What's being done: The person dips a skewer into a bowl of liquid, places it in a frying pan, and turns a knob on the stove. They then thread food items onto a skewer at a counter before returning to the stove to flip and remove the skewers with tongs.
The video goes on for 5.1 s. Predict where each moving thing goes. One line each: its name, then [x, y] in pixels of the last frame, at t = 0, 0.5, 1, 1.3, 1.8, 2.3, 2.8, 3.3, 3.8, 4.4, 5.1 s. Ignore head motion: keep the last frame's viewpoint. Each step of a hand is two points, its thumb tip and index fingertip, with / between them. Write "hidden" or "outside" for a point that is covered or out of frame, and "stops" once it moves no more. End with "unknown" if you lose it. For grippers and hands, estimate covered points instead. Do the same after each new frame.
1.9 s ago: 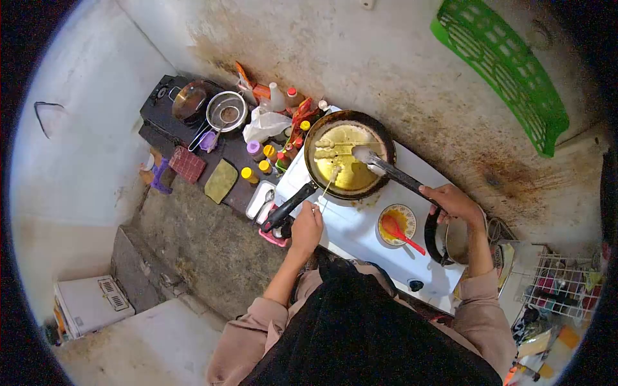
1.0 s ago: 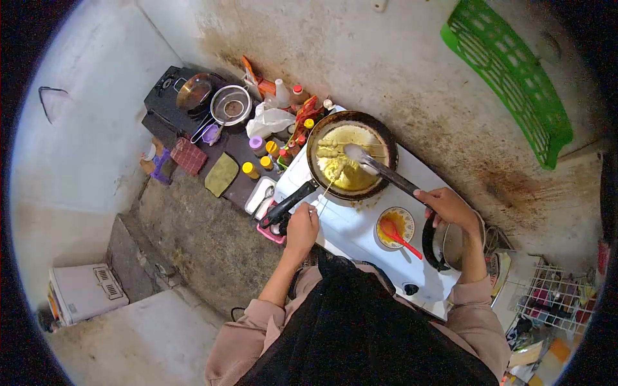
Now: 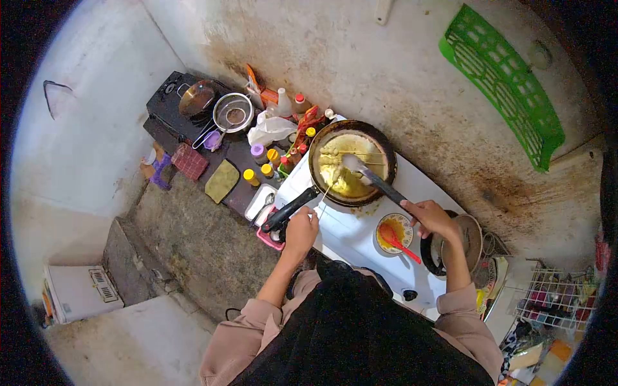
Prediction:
metal tongs with black handles: [380, 184] [375, 184] [384, 188] [386, 189] [389, 197] [382, 194] [377, 194] [378, 193] [374, 197] [381, 194] [381, 192]
right hand: [404, 204]/[413, 221] [402, 204]/[411, 224] [407, 212]/[413, 226] [405, 214]/[414, 237] [405, 219]/[412, 246] [400, 214]/[405, 240] [397, 220]/[400, 235] [398, 218]/[403, 238] stops

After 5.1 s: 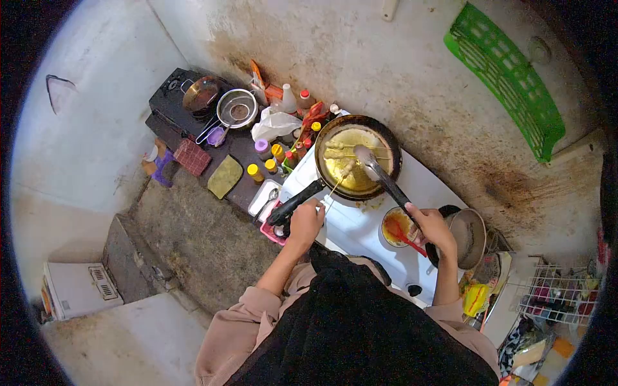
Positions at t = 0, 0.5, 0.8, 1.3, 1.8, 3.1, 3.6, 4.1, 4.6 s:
metal tongs with black handles: [388, 183] [391, 190] [392, 198] [395, 202] [393, 191] [385, 192] [379, 189] [389, 189] [391, 190]
right hand: [408, 206]/[411, 227] [408, 213]/[413, 236] [407, 223]/[409, 246] [410, 228]/[411, 251] [409, 210]/[419, 238] [404, 211]/[410, 231] [401, 207]/[406, 231] [409, 210]/[415, 234] [410, 207]/[418, 230]

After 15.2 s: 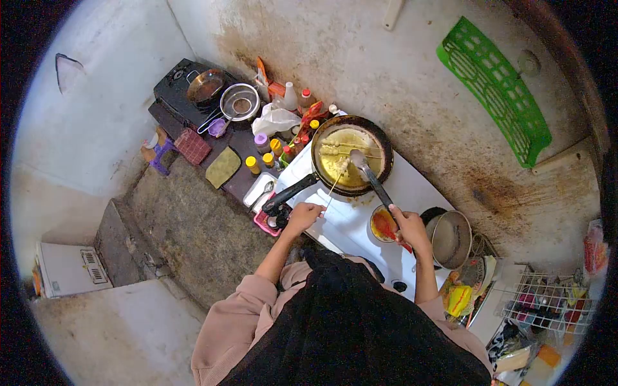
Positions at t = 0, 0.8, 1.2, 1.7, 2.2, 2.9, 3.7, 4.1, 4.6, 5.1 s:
left hand: [320, 208]/[324, 210] [319, 203]/[316, 207] [320, 202]/[317, 206] [317, 202]/[314, 203] [317, 201]/[313, 203] [317, 202]/[315, 202] [317, 202]/[314, 204] [316, 201]/[313, 206] stops

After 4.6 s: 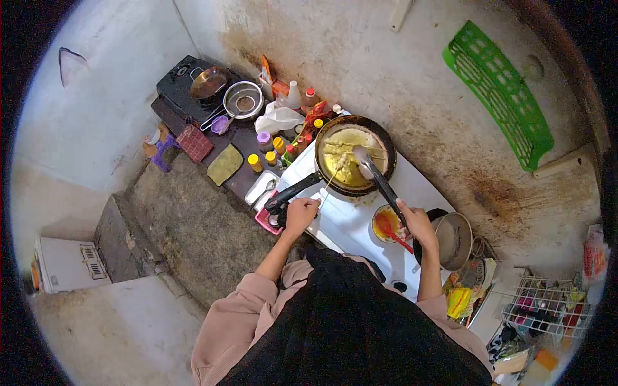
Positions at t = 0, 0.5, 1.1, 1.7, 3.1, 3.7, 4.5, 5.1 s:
metal tongs with black handles: [384, 185] [383, 184] [371, 181] [379, 178] [383, 183] [374, 185] [375, 187] [382, 187]

